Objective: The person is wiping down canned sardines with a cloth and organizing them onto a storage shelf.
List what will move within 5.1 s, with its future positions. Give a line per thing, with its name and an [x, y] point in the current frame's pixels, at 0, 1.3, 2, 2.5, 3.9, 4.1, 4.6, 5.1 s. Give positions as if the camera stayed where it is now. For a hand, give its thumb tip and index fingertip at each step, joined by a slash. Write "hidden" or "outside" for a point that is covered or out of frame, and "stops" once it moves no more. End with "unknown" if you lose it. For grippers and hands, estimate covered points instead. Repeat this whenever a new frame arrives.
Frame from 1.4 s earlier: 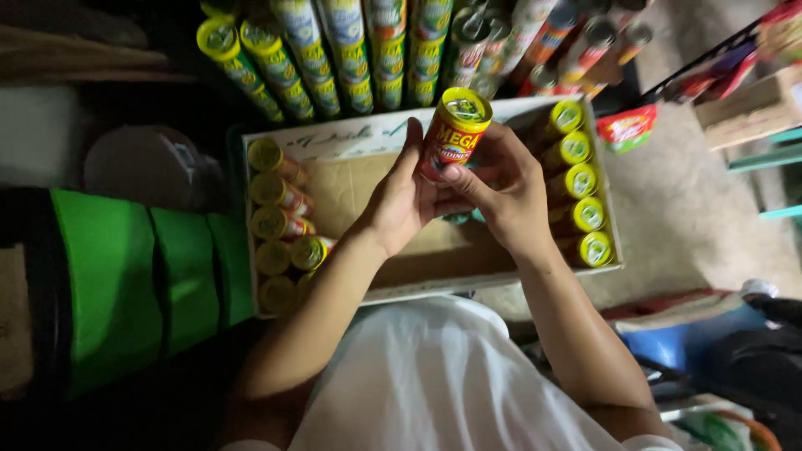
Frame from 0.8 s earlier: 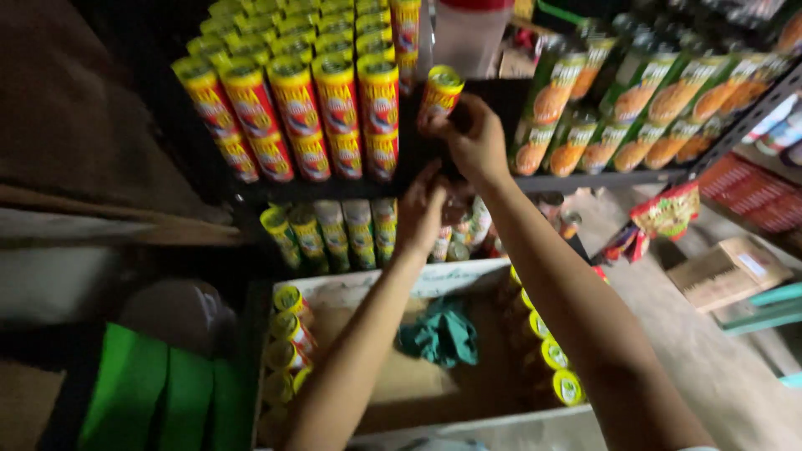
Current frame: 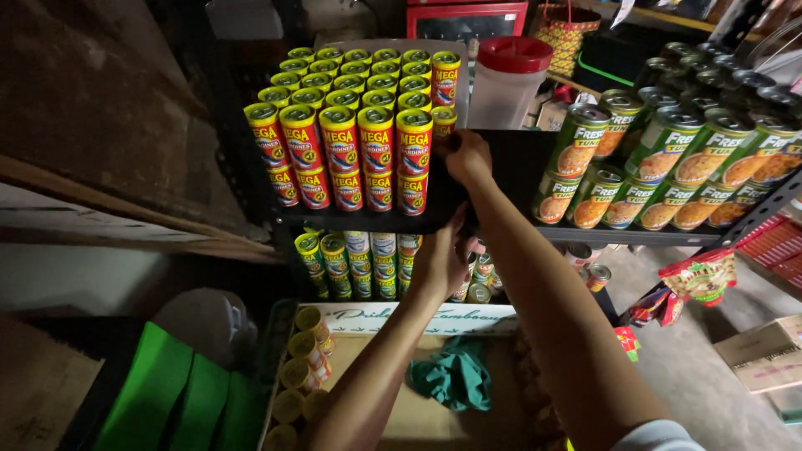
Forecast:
red Mega sardine can: [330, 431] [330, 431] [330, 431] [330, 431] [328, 428] [343, 407] [404, 424] [403, 398]
teal cloth: [451, 377] [451, 377] [451, 377] [451, 377] [437, 382] [431, 382] [381, 364] [407, 363]
left hand: [472, 241]/[467, 203] [456, 320]/[440, 244] [403, 309]/[395, 268] [391, 353]/[383, 313] [335, 434]/[339, 397] [336, 415]/[329, 371] [389, 382]/[415, 371] [387, 371]/[411, 363]
right hand: [436, 150]/[449, 136] [546, 311]/[571, 268] [533, 332]/[552, 304] [532, 359]/[559, 314] [441, 409]/[434, 371] [429, 388]/[430, 353] [391, 401]/[392, 353] [410, 390]/[418, 349]

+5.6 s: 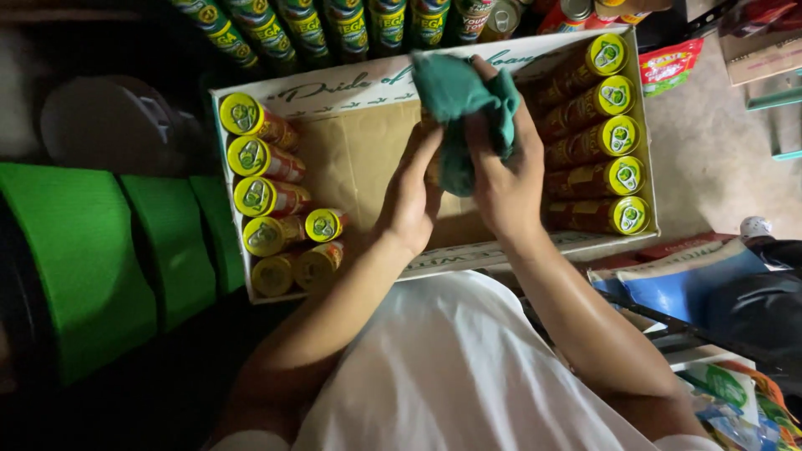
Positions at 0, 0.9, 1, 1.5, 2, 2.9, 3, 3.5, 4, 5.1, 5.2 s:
red Mega sardine can: [436, 160] [427, 127] hidden hidden hidden [419, 107] [421, 110] [426, 115] [440, 140] [449, 138] [455, 132]
teal cloth: [466, 115] [462, 87] [428, 122] [413, 119] [406, 129] [454, 141] [466, 133] [474, 159] [467, 164] [459, 161] [470, 154]
left hand: [432, 133]/[445, 111] [406, 118]/[431, 101] [378, 117]/[410, 97] [385, 113]/[418, 96] [363, 90]/[404, 72] [412, 109]/[438, 97] [425, 127]/[437, 100] [429, 126]/[435, 103] [443, 141]/[449, 119] [436, 158]/[456, 106] [450, 164]/[468, 108]
right hand: [455, 134]/[472, 72] [461, 132]/[478, 74] [447, 164]/[458, 98] [436, 181]/[441, 111] [419, 191]/[431, 117] [464, 183]/[474, 139] [474, 174]/[485, 127] [485, 193]/[484, 158] [471, 223]/[475, 162] [489, 199]/[479, 153] [489, 183]/[486, 141]

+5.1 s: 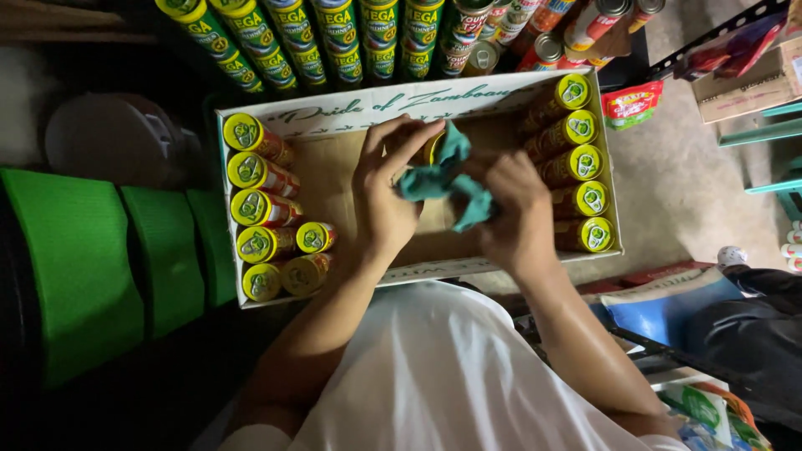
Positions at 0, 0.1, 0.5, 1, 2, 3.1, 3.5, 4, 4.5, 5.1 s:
red Mega sardine can: [434, 153] [439, 148] [430, 145] [432, 145] [436, 145] [485, 74] outside outside outside hidden
teal cloth: [447, 179] [457, 173] [446, 178] [451, 169] [484, 177] stops
left hand: [423, 172]/[438, 124] [436, 177]/[450, 126] [430, 164]/[440, 125] [424, 175]/[439, 129] [445, 162]/[411, 124] [451, 92]/[451, 52] outside outside outside outside
right hand: [471, 209]/[461, 166] [471, 194]/[466, 155] [458, 209]/[453, 162] [470, 196]/[459, 154] [462, 187]/[465, 143] [475, 123]/[495, 60] outside outside outside outside

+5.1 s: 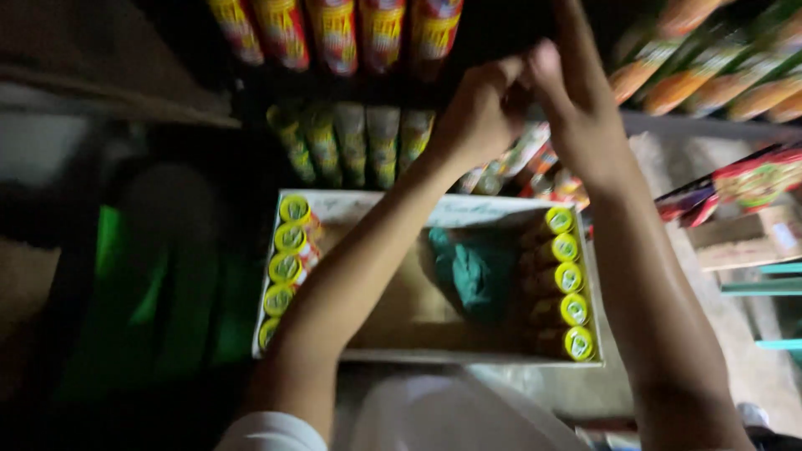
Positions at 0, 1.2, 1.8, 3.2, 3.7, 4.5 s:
red Mega sardine can: hidden [377, 264] [386, 232] [388, 250] [382, 241] [367, 239]
teal cloth: [474, 273] [441, 247] [393, 264] [424, 250] [400, 269] [398, 263]
left hand: [523, 103]/[533, 85] [363, 260]/[374, 228] [370, 237]/[403, 240] [369, 237]/[402, 232] [364, 231]/[395, 223] [344, 227]/[392, 221]
right hand: [542, 56]/[567, 0] [435, 242]/[435, 232] [385, 276]/[426, 232] [411, 247]/[448, 218] [394, 277]/[436, 240] [400, 273]/[423, 235]

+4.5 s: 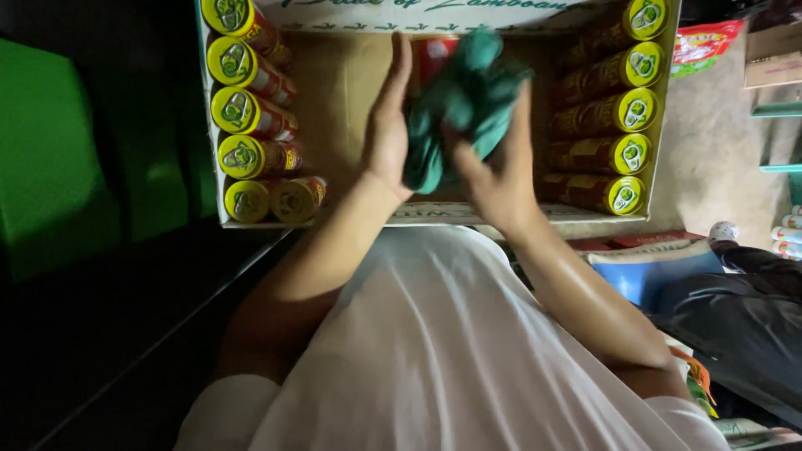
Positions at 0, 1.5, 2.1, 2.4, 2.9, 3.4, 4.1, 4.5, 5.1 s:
red Mega sardine can: [434, 69] [420, 70] [367, 82] [367, 81] [366, 78] [365, 75] [311, 112] [277, 129] [297, 138]
teal cloth: [461, 110] [458, 119] [372, 138] [353, 134] [359, 151] [345, 153] [298, 207] [378, 152] [296, 183]
left hand: [395, 45]/[468, 40] [411, 74]/[446, 63] [366, 91]/[386, 73] [369, 86]/[367, 58] [364, 64]/[365, 35] [352, 91]/[354, 70] [320, 137]/[321, 129] [311, 150]/[255, 109] [348, 155]/[301, 113]
right hand: [469, 127]/[516, 68] [459, 183]/[456, 98] [406, 177]/[398, 92] [384, 155]/[398, 72] [378, 137]/[374, 93] [379, 158]/[364, 83] [353, 206]/[340, 169] [414, 150]/[428, 118] [376, 206]/[325, 134]

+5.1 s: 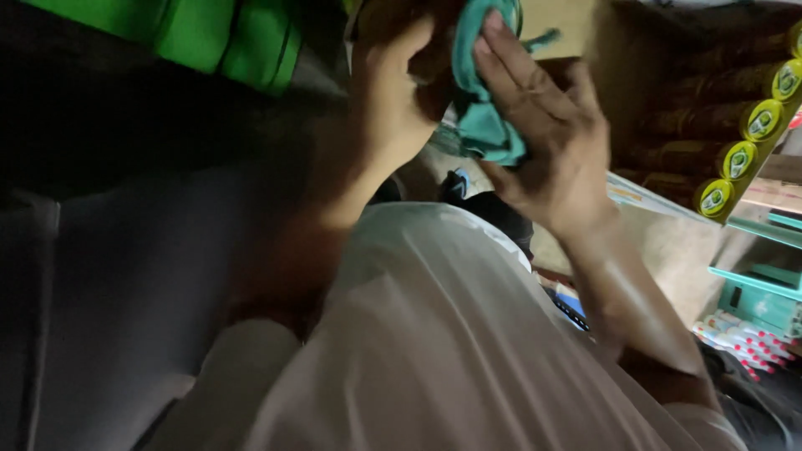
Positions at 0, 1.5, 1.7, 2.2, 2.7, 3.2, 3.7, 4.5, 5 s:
red Mega sardine can: [432, 44] [542, 15] [562, 51] [634, 66] outside hidden outside hidden hidden
red Mega sardine can: [376, 75] [376, 75] [376, 75] [376, 75] [376, 75] [376, 75] [376, 75] [376, 75] [399, 68]
teal cloth: [486, 85] [606, 92] [606, 92] [606, 92] [606, 92] [606, 92] [606, 92] [606, 92] [566, 63]
left hand: [470, 88]/[458, 16] [536, 71]/[498, 8] [556, 99]/[509, 62] [595, 131]/[626, 33] unknown
right hand: [485, 155]/[498, 49] [569, 122]/[645, 53] [548, 135]/[598, 60] [621, 106]/[633, 49] outside unknown

